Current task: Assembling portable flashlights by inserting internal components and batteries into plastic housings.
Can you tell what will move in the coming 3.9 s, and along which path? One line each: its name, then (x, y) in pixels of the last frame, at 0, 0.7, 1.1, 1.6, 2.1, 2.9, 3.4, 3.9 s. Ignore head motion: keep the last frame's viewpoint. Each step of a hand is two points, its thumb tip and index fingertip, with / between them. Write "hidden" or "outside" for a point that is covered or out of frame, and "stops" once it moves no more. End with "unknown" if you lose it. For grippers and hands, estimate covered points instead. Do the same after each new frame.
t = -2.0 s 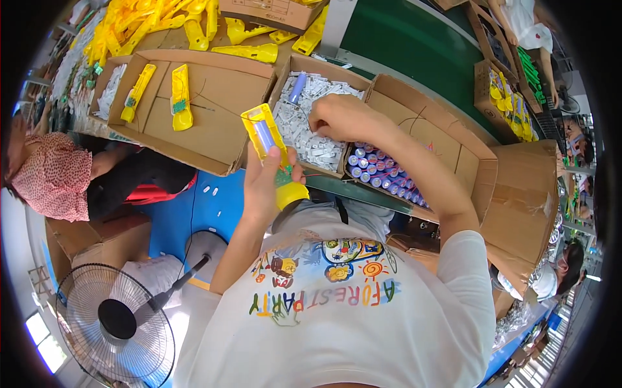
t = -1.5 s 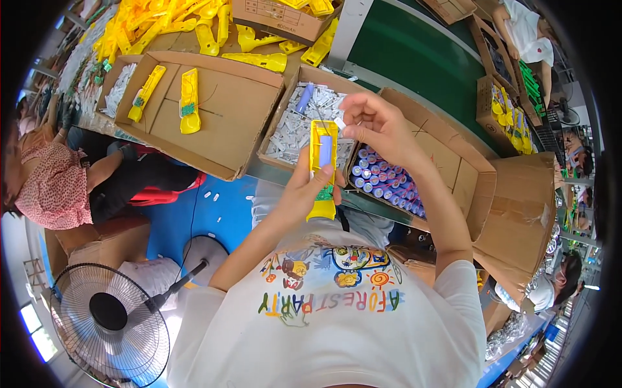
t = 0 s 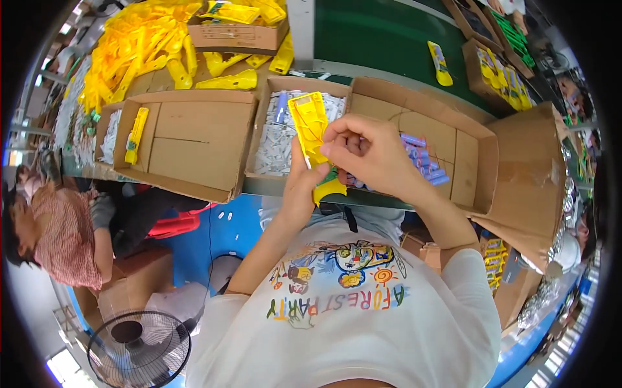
yellow flashlight housing: (316, 145) (308, 153) (331, 166) (337, 159) (338, 161) (331, 163) (327, 160) (261, 177)
purple battery: hidden hidden (374, 126) (380, 114) (396, 123) (389, 114) (338, 164) (253, 163)
left hand: (326, 162)/(317, 128) (315, 168)/(316, 149) (333, 180)/(339, 157) (343, 176)/(341, 150) (335, 173)/(336, 143) (341, 178)/(337, 154) (332, 185)/(325, 148) (268, 182)/(262, 161)
right hand: (337, 141)/(336, 135) (395, 124)/(392, 118) (393, 136)/(390, 135) (378, 123)/(377, 115) (348, 170)/(352, 160) (394, 121)/(397, 116) (337, 167)/(349, 167) (270, 151)/(278, 144)

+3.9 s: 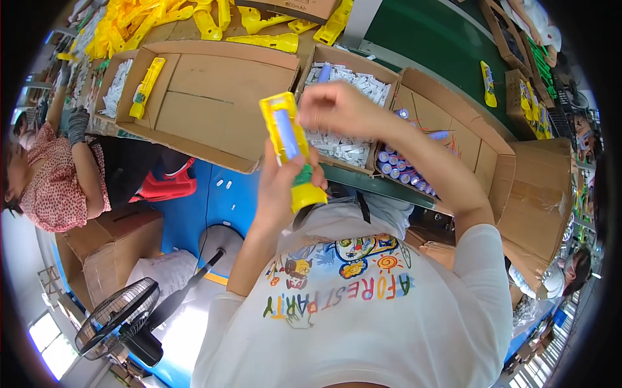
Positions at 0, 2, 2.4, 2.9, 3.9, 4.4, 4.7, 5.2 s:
yellow flashlight housing: (292, 150) (463, 54) (480, 77) stops
yellow flashlight housing: (147, 87) (140, 77) (256, 87) (355, 143) (359, 148) (375, 155) (306, 144) (298, 154)
purple battery: (286, 134) (466, 47) (482, 71) stops
purple battery: hidden hidden hidden hidden hidden (385, 156) (299, 125) (290, 138)
left hand: (300, 156)/(293, 133) (132, 87)/(126, 83) (264, 98)/(261, 75) (361, 155)/(359, 122) (367, 165)/(369, 139) (380, 180)/(376, 130) (328, 157)/(314, 124) (305, 163)/(298, 132)
right hand: (304, 124)/(311, 118) (470, 35)/(469, 34) (412, 84)/(404, 63) (369, 148)/(377, 134) (436, 142)/(433, 135) (389, 161)/(392, 159) (340, 129)/(341, 125) (346, 124)/(340, 121)

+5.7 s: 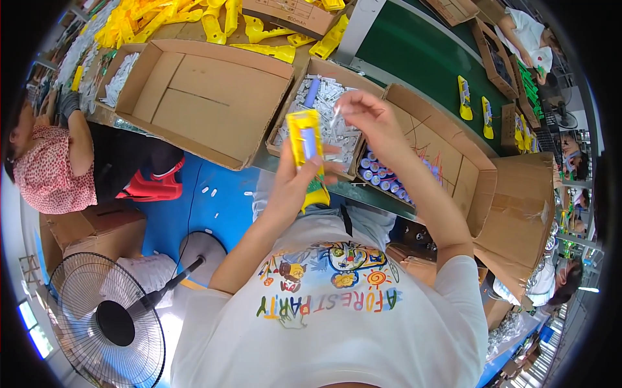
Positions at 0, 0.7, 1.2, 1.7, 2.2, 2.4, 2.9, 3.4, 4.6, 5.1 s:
yellow flashlight housing: (309, 160) (324, 169) (362, 169) (371, 165) (380, 162) (464, 79) (470, 91) (476, 103) stops
empty cardboard tray: (204, 101) (204, 101) (204, 101) (204, 101) (204, 101) (204, 101) (197, 106) (151, 46) hidden hidden
cardboard tray of yellow housings: (294, 14) (294, 14) (294, 14) (294, 14) (294, 14) (294, 14) (294, 14) (294, 14) hidden outside
purple battery: (309, 144) (328, 155) (365, 154) (375, 154) (382, 154) (466, 72) (464, 81) (462, 91) stops
small white plastic clip: (336, 115) (330, 127) (370, 119) (391, 117) (389, 114) (469, 54) hidden hidden hidden hidden
left hand: (316, 155)/(310, 132) (331, 166)/(334, 143) (376, 163)/(382, 141) (387, 160)/(392, 135) (390, 167)/(392, 136) (317, 136)/(314, 109) (205, 154)/(192, 143) (135, 92)/(138, 80) outside outside
right hand: (339, 118)/(335, 115) (345, 134)/(346, 130) (382, 124)/(372, 118) (397, 127)/(393, 113) (403, 108)/(396, 103) (471, 61)/(467, 59) (452, 61)/(450, 53) outside outside outside

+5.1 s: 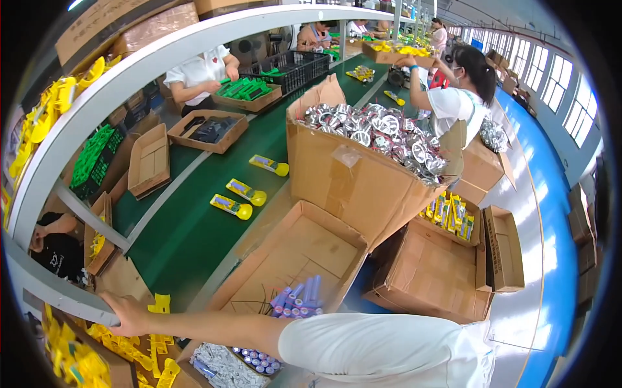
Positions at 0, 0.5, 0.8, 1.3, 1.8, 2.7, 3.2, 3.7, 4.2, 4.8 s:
cardboard tray of yellow housings: (78, 359) outside outside outside stops
purple battery: (203, 368) (203, 368) (203, 368) (203, 368) (203, 368) (203, 368) (234, 387) outside outside outside
small white plastic clip: hidden hidden hidden hidden hidden hidden hidden hidden (206, 373) (215, 382)
right hand: (109, 324)/(99, 294) (110, 317)/(102, 286) (107, 312)/(104, 282) (159, 321)/(142, 301) (274, 368)/(263, 365) (229, 371)/(221, 373) outside/(233, 382) (204, 355)/(201, 352) (211, 373)/(204, 370) (213, 374)/(207, 369)

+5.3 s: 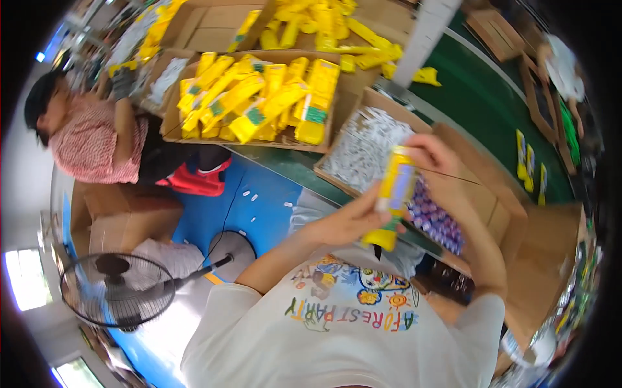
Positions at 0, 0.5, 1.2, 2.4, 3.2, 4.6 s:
yellow flashlight housing: (391, 197) (506, 143) stops
yellow flashlight housing: (269, 110) (261, 91) (384, 153) (383, 167) (398, 223) (331, 181)
purple battery: (400, 184) (509, 137) stops
purple battery: hidden (433, 167) (433, 167) (433, 167) (433, 167) (328, 167)
left hand: (395, 217)/(406, 181) (255, 113)/(252, 90) (388, 201)/(388, 154) (385, 200)/(390, 167) (394, 235)/(397, 218) (341, 193)/(337, 167)
right hand: (422, 145)/(419, 137) (518, 127)/(519, 121) (398, 198)/(404, 191) (395, 184)/(400, 182) (420, 187)/(417, 199) (364, 138)/(363, 130)

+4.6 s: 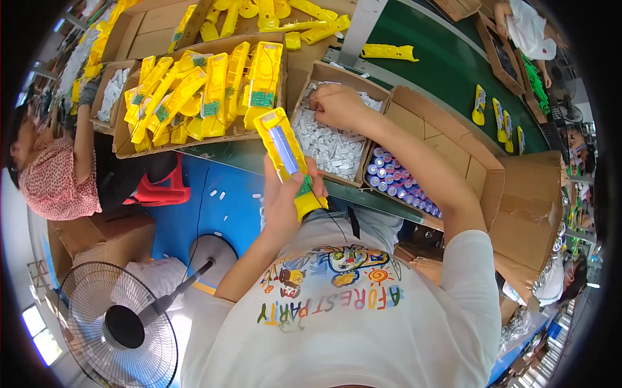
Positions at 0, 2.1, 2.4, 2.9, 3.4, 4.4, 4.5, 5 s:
yellow flashlight housing: (291, 163) (489, 110) stops
yellow flashlight housing: (263, 82) (239, 80) (236, 85) (260, 86) (339, 120) (355, 163) (356, 163) (306, 162)
yellow plastic cover shell: (390, 52) (390, 52) (385, 25) hidden hidden hidden hidden hidden
purple battery: (284, 149) hidden hidden hidden (495, 110) stops
purple battery: hidden hidden hidden hidden hidden (373, 138) (368, 141) (302, 139)
purple battery: hidden hidden hidden hidden hidden (418, 119) (388, 118) (315, 91)
left hand: (302, 174)/(293, 148) (238, 109)/(225, 82) (256, 101)/(243, 79) (268, 95)/(283, 88) (352, 137)/(345, 99) (357, 173)/(360, 142) (359, 171)/(362, 137) (308, 166)/(315, 140)
right hand: (318, 112)/(316, 105) (450, 65)/(449, 48) (396, 47)/(385, 33) outside (388, 156)/(377, 150) (389, 163)/(385, 143) (380, 176)/(366, 155) (332, 101)/(325, 100)

